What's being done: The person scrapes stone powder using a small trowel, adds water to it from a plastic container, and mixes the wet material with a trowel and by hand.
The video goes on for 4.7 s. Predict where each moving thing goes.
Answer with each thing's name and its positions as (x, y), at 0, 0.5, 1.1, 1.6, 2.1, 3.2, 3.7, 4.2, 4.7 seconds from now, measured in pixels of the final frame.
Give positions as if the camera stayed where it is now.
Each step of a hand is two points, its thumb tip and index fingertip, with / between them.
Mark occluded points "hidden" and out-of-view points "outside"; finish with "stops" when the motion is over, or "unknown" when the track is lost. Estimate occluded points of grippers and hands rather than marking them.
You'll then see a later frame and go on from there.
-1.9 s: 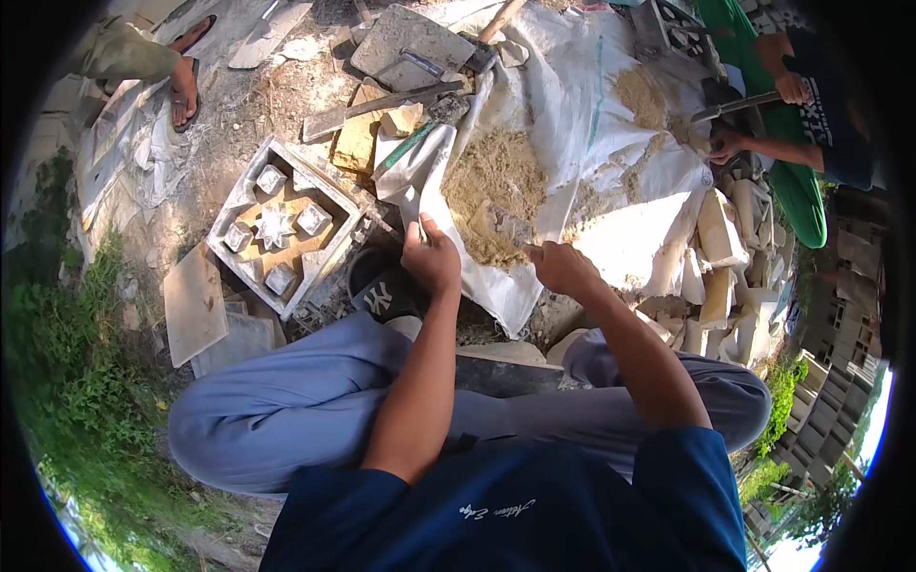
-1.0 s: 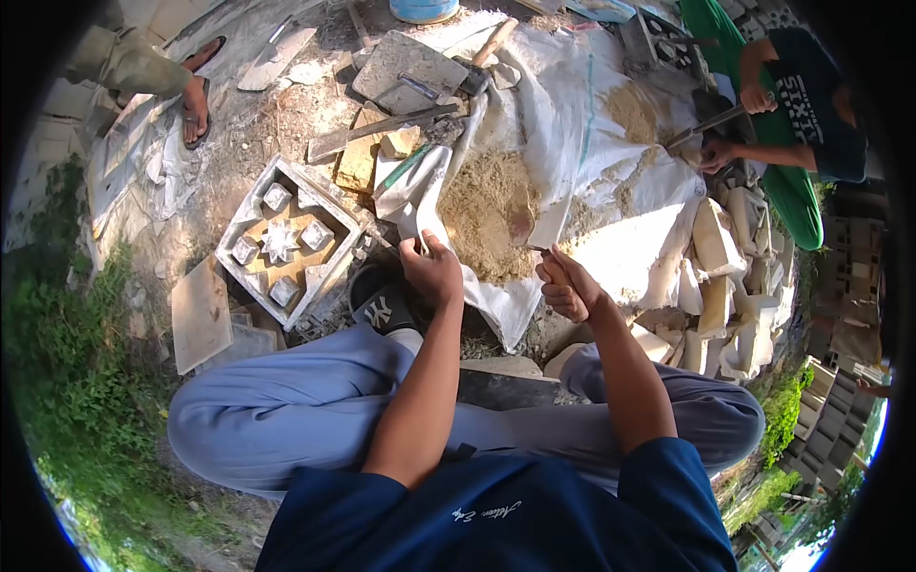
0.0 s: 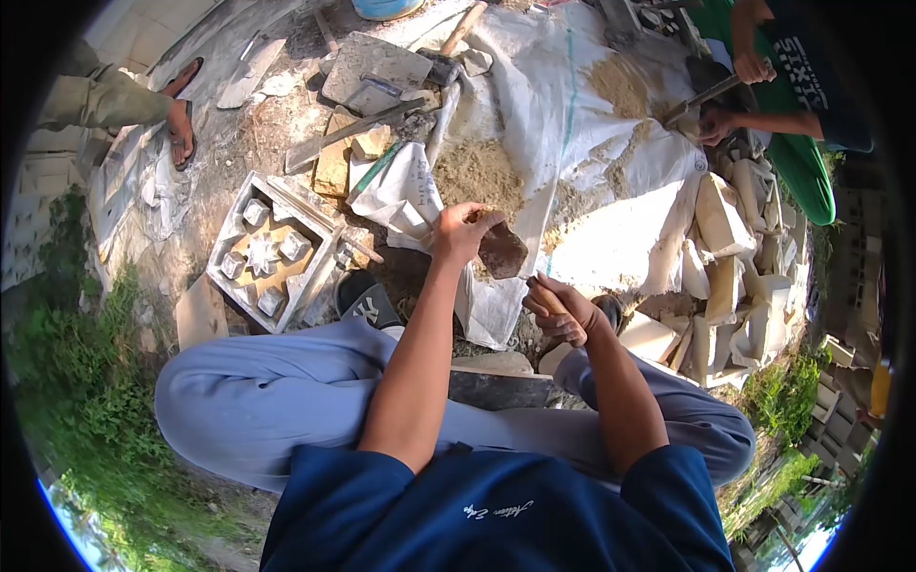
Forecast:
small metal trowel with wooden handle: (512, 265) (522, 239) (489, 253) (490, 267) (513, 168) (489, 171) (477, 232) (497, 219) (487, 205)
white woven sack: (465, 214) (465, 214) (428, 247) (411, 239) (421, 224) (413, 227) (413, 229) (416, 234) (423, 238)
pile of tan stone powder: (478, 179) (478, 179) (451, 200) (451, 203) (460, 200) (448, 214) (445, 212) (451, 209) (444, 213)
left hand: (505, 211)/(488, 211) (459, 198)/(458, 204) (412, 251)/(396, 244) (412, 243)/(410, 234) (398, 235)/(398, 238) (378, 230)/(382, 235) (382, 232)/(385, 236) (388, 230)/(394, 244) (388, 233)/(394, 246)
right hand: (541, 272)/(551, 310) (552, 249)/(533, 283) (512, 281)/(520, 283) (487, 271)/(493, 273) (512, 190)/(516, 194) (505, 203)/(513, 199) (496, 263)/(504, 260) (498, 256)/(506, 261) (499, 239)/(510, 243)

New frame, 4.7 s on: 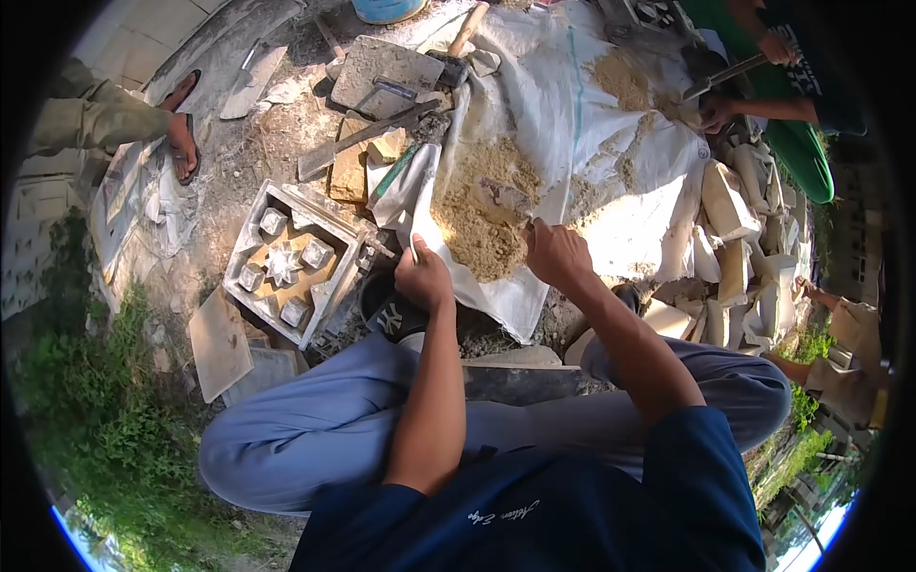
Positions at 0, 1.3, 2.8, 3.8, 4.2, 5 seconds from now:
small metal trowel with wooden handle: (511, 203) (500, 224) (515, 197) (525, 170) (511, 198) (524, 173)
left hand: (415, 235)/(420, 248) (418, 238)/(423, 249) (458, 269)/(453, 263) (430, 245)/(443, 238) (424, 251)/(384, 265) (437, 249)/(404, 239)
right hand: (526, 236)/(536, 239) (509, 241)/(521, 256) (526, 233)/(528, 230) (535, 200)/(541, 203) (534, 237)/(534, 225) (539, 214)/(539, 196)

